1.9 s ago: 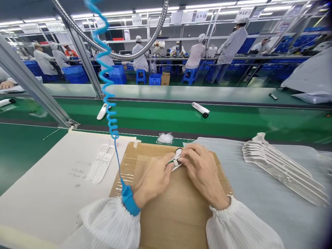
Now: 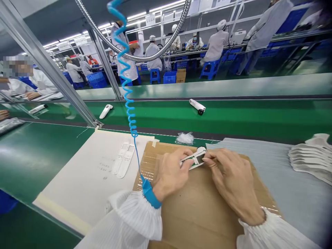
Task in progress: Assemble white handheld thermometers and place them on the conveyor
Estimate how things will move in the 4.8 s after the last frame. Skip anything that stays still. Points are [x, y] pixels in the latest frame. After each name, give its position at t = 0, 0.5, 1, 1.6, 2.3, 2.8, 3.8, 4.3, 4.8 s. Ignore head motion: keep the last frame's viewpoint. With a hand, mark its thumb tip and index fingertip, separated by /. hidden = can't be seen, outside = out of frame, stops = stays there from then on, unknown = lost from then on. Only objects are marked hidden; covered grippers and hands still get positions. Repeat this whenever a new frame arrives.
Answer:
white thermometer body: [193, 160] [194, 162] [196, 159] [166, 113] [167, 115] [167, 149] [188, 155] [202, 154] [206, 155]
white thermometer body: [197, 106] [197, 106] [197, 106] [197, 106] [168, 105] [174, 135] [155, 147] stops
left hand: [193, 160]/[195, 157] [192, 163]/[195, 159] [193, 159]/[193, 155] [168, 120]/[164, 116] [164, 118]/[159, 115] [176, 142]/[175, 147] [190, 155]/[185, 152] [198, 161]/[196, 151] [201, 164]/[200, 154]
right hand: [207, 157]/[205, 159] [208, 156]/[206, 161] [208, 156]/[210, 165] [201, 157]/[202, 164] [203, 156]/[206, 164] [205, 154]/[207, 161] [206, 154]/[208, 159] [218, 149]/[208, 153] [226, 150]/[214, 157]

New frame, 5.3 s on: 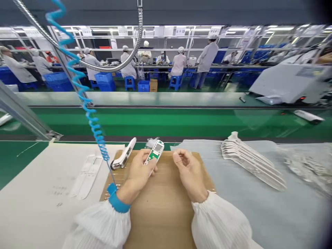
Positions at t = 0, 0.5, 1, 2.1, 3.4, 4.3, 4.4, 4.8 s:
white thermometer body: [154, 154] [162, 157] [160, 162] [149, 152] [147, 156] [161, 151] [163, 150] [169, 160]
white thermometer front cover: hidden hidden hidden hidden [206, 158] [163, 158] [164, 157] [171, 165]
left hand: [159, 157]/[155, 154] [165, 163]/[164, 156] [157, 169]/[164, 162] [149, 157]/[151, 150] [149, 145]/[158, 151] [161, 159]/[160, 148] [162, 160]/[161, 149] [170, 166]/[168, 155]
right hand: [174, 152]/[174, 156] [171, 154]/[171, 152] [169, 157]/[168, 159] [167, 149]/[166, 154] [207, 151]/[211, 149] [167, 151]/[166, 143] [168, 151]/[166, 144] [182, 140]/[169, 146]

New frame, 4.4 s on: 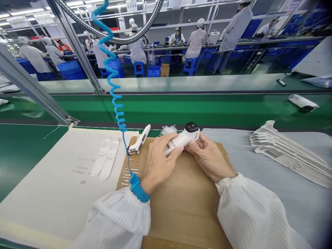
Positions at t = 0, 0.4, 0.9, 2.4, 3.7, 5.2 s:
white thermometer body: [184, 138] [191, 148] [183, 143] [132, 104] [70, 104] [70, 104]
white thermometer body: [140, 140] [140, 140] [140, 140] [140, 140] [152, 125] [160, 136]
white thermometer front cover: [185, 145] [193, 154] [184, 147] [132, 104] [73, 105] [73, 105]
left hand: [181, 148]/[179, 137] [190, 155]/[187, 144] [186, 151]/[177, 139] [145, 119]/[139, 119] [150, 129]/[152, 132] [173, 139]/[168, 139]
right hand: [189, 139]/[184, 132] [205, 127]/[188, 134] [190, 133]/[181, 135] [188, 134]/[184, 135] [180, 131]/[179, 134] [291, 163]/[289, 156]

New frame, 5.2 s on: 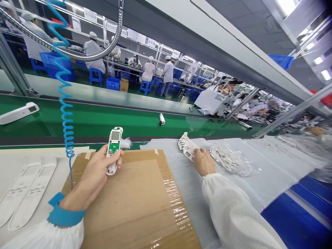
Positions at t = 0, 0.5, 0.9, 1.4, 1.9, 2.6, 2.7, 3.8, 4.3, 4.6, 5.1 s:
white thermometer body: [114, 149] [115, 150] [116, 150] [121, 147] [121, 143] [143, 158] [147, 163] [128, 159] [135, 155] [134, 155] [129, 156]
white thermometer front cover: hidden [193, 156] [192, 156] [144, 153] [129, 154] [144, 161] [147, 166] [128, 161] [136, 157] [134, 154] [129, 155]
left hand: [125, 150]/[122, 151] [125, 149]/[122, 151] [126, 150]/[123, 150] [130, 151]/[126, 149] [118, 147]/[123, 147] [143, 169]/[140, 159] [146, 175]/[138, 168] [137, 159]/[131, 150] [136, 163]/[131, 150] [127, 154]/[128, 158] [134, 157]/[132, 165]
right hand: [194, 157]/[194, 153] [196, 157]/[195, 154] [192, 161]/[194, 164] [141, 147]/[139, 147] [134, 151]/[130, 145] [151, 139]/[142, 148] [152, 141]/[148, 154] [132, 150]/[126, 152] [143, 143]/[139, 146] [142, 143]/[136, 145] [145, 142]/[136, 143]

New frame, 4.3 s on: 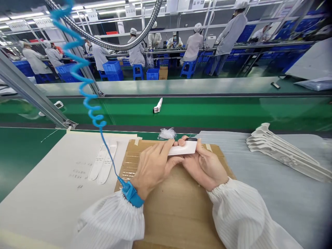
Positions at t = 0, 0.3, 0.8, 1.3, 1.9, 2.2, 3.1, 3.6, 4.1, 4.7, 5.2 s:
white thermometer body: [182, 148] [180, 147] [174, 147] [196, 161] [200, 160] [201, 159] [188, 152] [176, 155] [183, 145] [192, 154] [197, 161]
white thermometer body: [158, 105] [158, 105] [158, 105] [158, 105] [158, 105] [158, 105] [124, 102] [128, 115] [135, 142] stops
white thermometer front cover: [182, 150] [180, 147] [174, 147] [197, 164] [201, 163] [202, 162] [187, 156] [176, 157] [180, 145] [192, 157] [198, 164]
left hand: [182, 157]/[176, 141] [172, 146]/[172, 150] [181, 150]/[178, 159] [194, 173]/[185, 160] [196, 173]/[188, 161] [198, 175]/[192, 159] [127, 108]/[124, 104] [129, 112]/[126, 108] [190, 154]/[185, 149] [189, 164]/[190, 154] [197, 170]/[190, 161]
right hand: [192, 135]/[187, 139] [189, 135]/[182, 137] [195, 134]/[182, 134] [197, 138]/[201, 147] [199, 139]/[206, 147] [208, 137]/[213, 145] [203, 137]/[200, 136] [192, 137]/[190, 132] [200, 132]/[191, 131] [203, 131]/[195, 137] [195, 141]/[199, 148]

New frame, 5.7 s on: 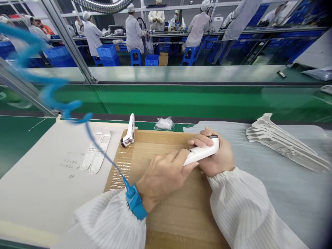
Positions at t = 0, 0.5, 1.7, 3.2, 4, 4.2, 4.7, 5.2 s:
white thermometer body: [201, 151] [204, 149] [209, 156] [207, 172] [109, 82] [87, 95] stops
white thermometer body: [129, 132] [129, 132] [129, 132] [129, 132] [129, 132] [129, 132] [151, 114] [173, 141]
white thermometer front cover: [202, 154] [204, 152] [209, 161] hidden [109, 82] [87, 95] stops
left hand: [196, 165]/[188, 158] [190, 161]/[187, 158] [196, 166]/[193, 155] [217, 187]/[200, 153] [118, 88]/[115, 92] [135, 109]/[127, 110] [147, 115]/[138, 104] [166, 145]/[168, 148]
right hand: [205, 128]/[212, 136] [209, 129]/[218, 136] [210, 125]/[219, 142] [254, 136]/[248, 160] [201, 127]/[196, 121] [200, 126]/[195, 122] [180, 132]/[177, 127] [178, 134]/[179, 131]

